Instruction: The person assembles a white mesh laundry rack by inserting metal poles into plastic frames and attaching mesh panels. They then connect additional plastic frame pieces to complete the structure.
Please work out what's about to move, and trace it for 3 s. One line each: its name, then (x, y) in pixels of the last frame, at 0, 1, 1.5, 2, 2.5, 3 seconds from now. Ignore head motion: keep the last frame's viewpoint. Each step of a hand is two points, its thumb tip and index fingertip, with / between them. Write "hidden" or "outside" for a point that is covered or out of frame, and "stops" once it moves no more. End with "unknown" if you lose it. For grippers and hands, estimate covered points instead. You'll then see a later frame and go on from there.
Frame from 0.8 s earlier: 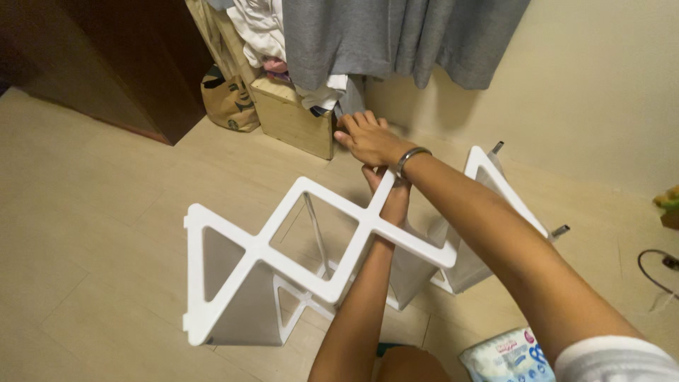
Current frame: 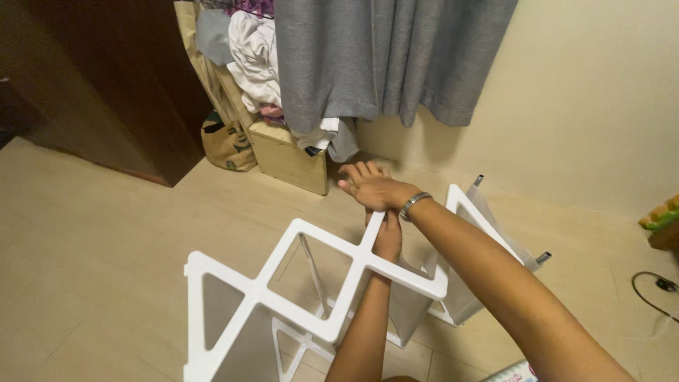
white plastic lattice rack frame: (362, 256) (378, 259) (374, 258) stops
left hand: (394, 204)/(382, 191) (439, 302)/(440, 281) (459, 303)/(452, 282) (454, 303)/(452, 292) (458, 303)/(454, 294) (453, 302)/(450, 294)
right hand: (340, 184)/(340, 171) (466, 292)/(458, 274) (462, 288)/(454, 271) (462, 288)/(458, 272) (462, 286)/(458, 270) (456, 286)/(452, 270)

